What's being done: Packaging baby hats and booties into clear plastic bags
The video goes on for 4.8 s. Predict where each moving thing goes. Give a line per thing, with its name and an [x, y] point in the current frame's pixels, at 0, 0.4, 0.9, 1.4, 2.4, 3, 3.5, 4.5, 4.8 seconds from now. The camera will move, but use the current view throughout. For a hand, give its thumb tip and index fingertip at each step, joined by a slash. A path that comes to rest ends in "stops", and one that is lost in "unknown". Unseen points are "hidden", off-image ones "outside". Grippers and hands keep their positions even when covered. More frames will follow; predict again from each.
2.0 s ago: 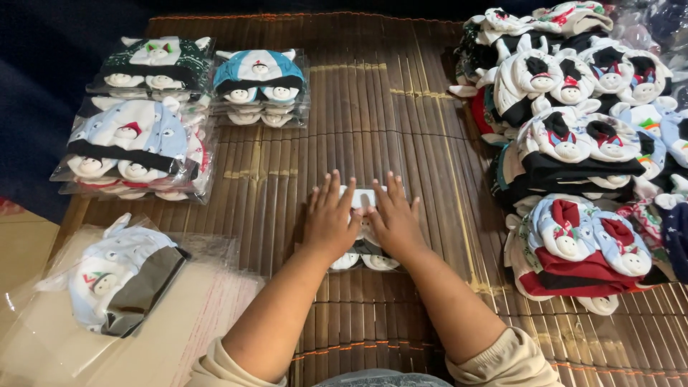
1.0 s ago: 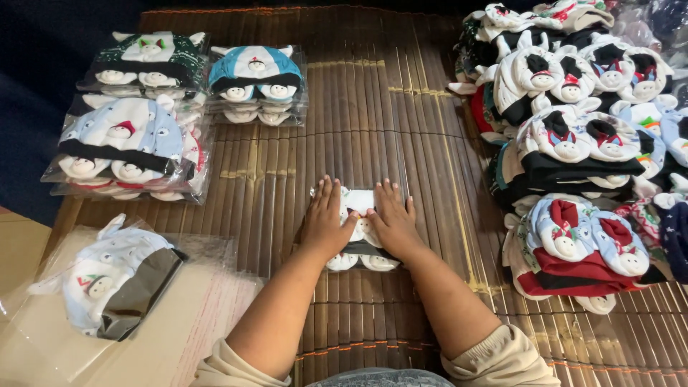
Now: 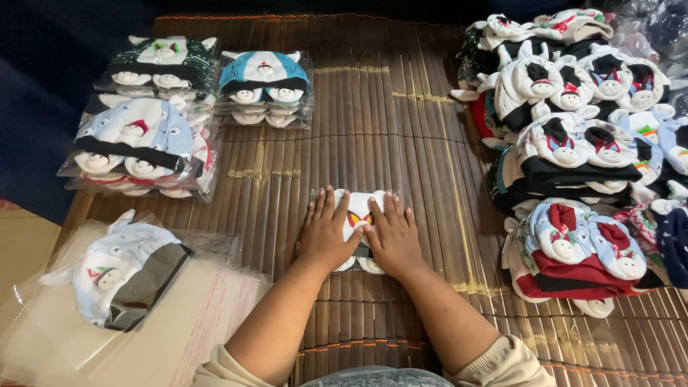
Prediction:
bagged white hat and booties set: [359, 231] [359, 234] [361, 235] [361, 237] [357, 238] [359, 256] [368, 238] [342, 180] [294, 100]
left hand: [361, 230]/[349, 193] [357, 226]/[341, 194] [357, 237]/[340, 204] [354, 265]/[341, 230] [312, 239]/[321, 241] [334, 239]/[323, 233] [328, 231]/[324, 210] [298, 229]/[297, 215] [299, 232]/[296, 211]
right hand: [366, 228]/[371, 200] [366, 230]/[379, 199] [366, 244]/[373, 210] [370, 282]/[369, 232] [377, 276]/[367, 248] [383, 300]/[372, 279] [427, 232]/[416, 228] [379, 179]/[384, 168] [332, 102]/[338, 91]

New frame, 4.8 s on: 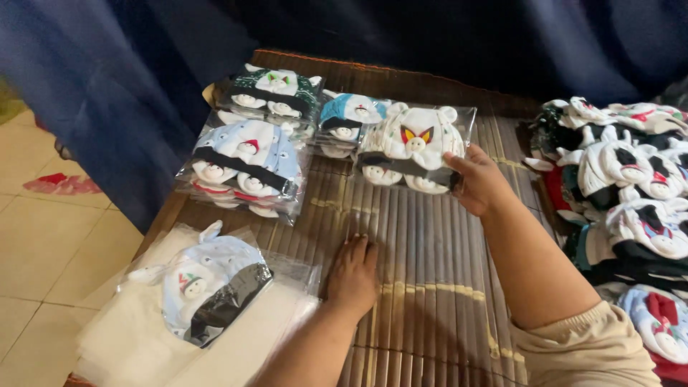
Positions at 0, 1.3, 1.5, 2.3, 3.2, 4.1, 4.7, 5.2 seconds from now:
bagged white hat and booties set: [414, 147] [349, 104] [351, 103] [349, 102] [355, 103] stops
light blue hat with red brim: [651, 342] [651, 342] [651, 342] [651, 342] [651, 342] [651, 342] [650, 327] [676, 336]
light blue bootie with red lining: [661, 319] [661, 319] [661, 319] [661, 319] [661, 319] [661, 319] [646, 306] [673, 313]
left hand: [372, 270]/[373, 248] [367, 275]/[368, 249] [367, 273]/[369, 249] [367, 271]/[369, 250] [369, 274]/[366, 251] [434, 287]/[434, 280] [616, 307]/[590, 301] [654, 308]/[621, 294]
right hand: [443, 153]/[449, 143] [350, 144]/[344, 108] [355, 135]/[344, 103] [358, 136]/[326, 109] [339, 190]/[333, 146] outside outside outside

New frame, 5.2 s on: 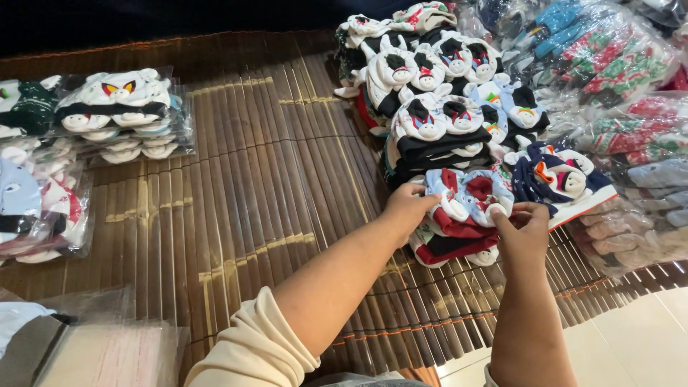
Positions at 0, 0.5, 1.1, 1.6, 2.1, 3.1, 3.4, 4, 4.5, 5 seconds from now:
light blue hat with red brim: [466, 211] [384, 179] [276, 244] [278, 249] [278, 249] [282, 247] [283, 244] [271, 226] [279, 231] [279, 233]
light blue bootie with red lining: [448, 195] [371, 181] [252, 256] [257, 260] [206, 249] [198, 255] stops
light blue bootie with red lining: [488, 197] [408, 185] [304, 246] [301, 253] [329, 225] [336, 219] [334, 219] [298, 239] [301, 251] [304, 262]
left hand: [441, 195]/[428, 193] [351, 188]/[349, 163] [234, 267]/[231, 245] [281, 284]/[275, 246] [213, 261]/[199, 238] [271, 283]/[276, 246] [277, 266]/[285, 239] [283, 231]/[287, 217] [292, 232]/[296, 222] [286, 246]/[294, 231]
right hand: [494, 210]/[513, 208] [414, 209]/[439, 204] [315, 258]/[331, 236] [300, 287]/[292, 251] [340, 238]/[335, 220] [340, 248]/[328, 221] [340, 246]/[329, 219] [309, 264]/[294, 247] [299, 270]/[284, 257] [308, 271]/[306, 255]

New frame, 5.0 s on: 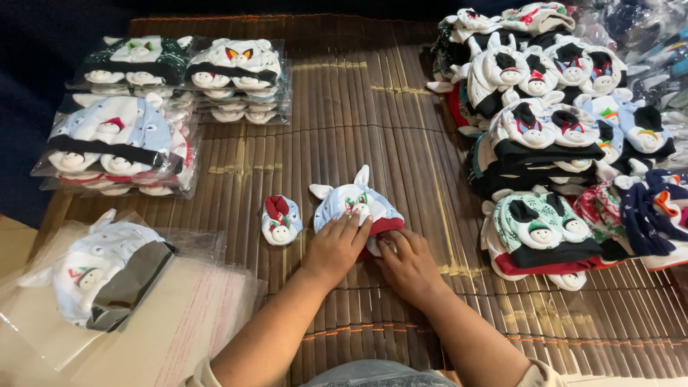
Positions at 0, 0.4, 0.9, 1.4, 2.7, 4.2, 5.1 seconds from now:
light blue bootie with red lining: [279, 220] [279, 220] [279, 220] [282, 220] [349, 238] [350, 252] [347, 251]
light blue bootie with red lining: [375, 246] [380, 246] [381, 253] [394, 249] [394, 249] [375, 249] [380, 247]
left hand: [362, 227]/[372, 215] [349, 232]/[360, 220] [349, 240]/[363, 225] [353, 241]/[353, 217] [332, 238]/[335, 230] [333, 242]/[338, 232] [341, 237]/[339, 234]
right hand: [377, 256]/[378, 240] [391, 234]/[386, 223] [395, 249]/[393, 243] [294, 249]/[275, 222] [353, 262]/[338, 242] [380, 252]/[376, 241] [397, 238]/[392, 230]

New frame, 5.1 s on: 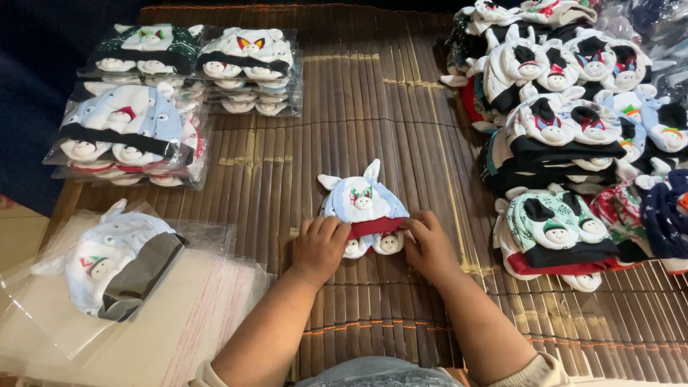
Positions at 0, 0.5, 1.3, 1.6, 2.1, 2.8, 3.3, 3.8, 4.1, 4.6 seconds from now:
clear plastic bag: [120, 278] [120, 278] [120, 278] [120, 278] [120, 278] [131, 279] [171, 295] [181, 295] [185, 291] [272, 268]
left hand: [349, 232]/[347, 229] [345, 232]/[348, 229] [349, 230]/[351, 216] [363, 231]/[357, 202] [320, 247]/[307, 209] [89, 312]/[55, 301] [171, 334]/[177, 311] [214, 341]/[209, 307] [179, 292]/[158, 262] [251, 284]/[239, 251]
right hand: [406, 234]/[400, 226] [406, 244]/[401, 235] [392, 236]/[384, 213] [381, 240]/[375, 210] [377, 243]/[372, 212] [379, 248]/[377, 220] [262, 294]/[258, 247] [234, 270]/[233, 258] [254, 262]/[250, 258] [332, 241]/[328, 230]

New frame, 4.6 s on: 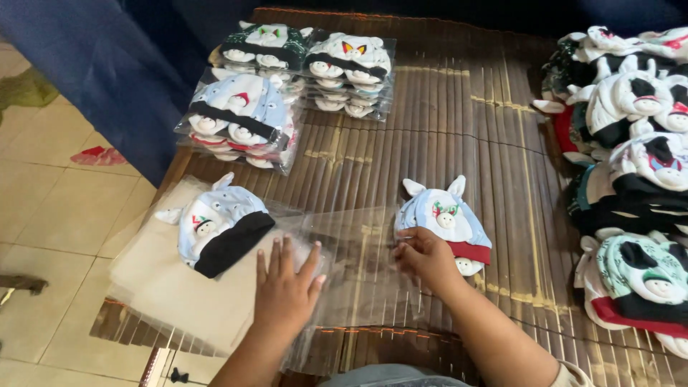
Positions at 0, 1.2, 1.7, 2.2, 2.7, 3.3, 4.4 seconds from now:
light blue hat with red brim: [444, 224] [437, 223] [468, 231] [481, 238] [473, 234] [472, 221] [479, 224]
light blue bootie with red lining: hidden [411, 258] [452, 269] [475, 276] [471, 273] hidden hidden
light blue bootie with red lining: [468, 266] [459, 268] [502, 267] [524, 267] hidden hidden hidden
clear plastic bag: [353, 263] [369, 233] [372, 231] [381, 236] [381, 236] [381, 236] [396, 232]
left hand: [322, 274]/[315, 241] [404, 233]/[375, 224] [409, 248]/[380, 228] [442, 267]/[445, 238] [445, 265]/[470, 242] [458, 250]/[461, 231] [443, 281]/[435, 242]
right hand: [403, 248]/[399, 236] [455, 238]/[485, 242] [490, 242]/[513, 226] [498, 238]/[520, 221] [487, 242]/[515, 225] [481, 255]/[473, 233] [477, 258]/[473, 236]

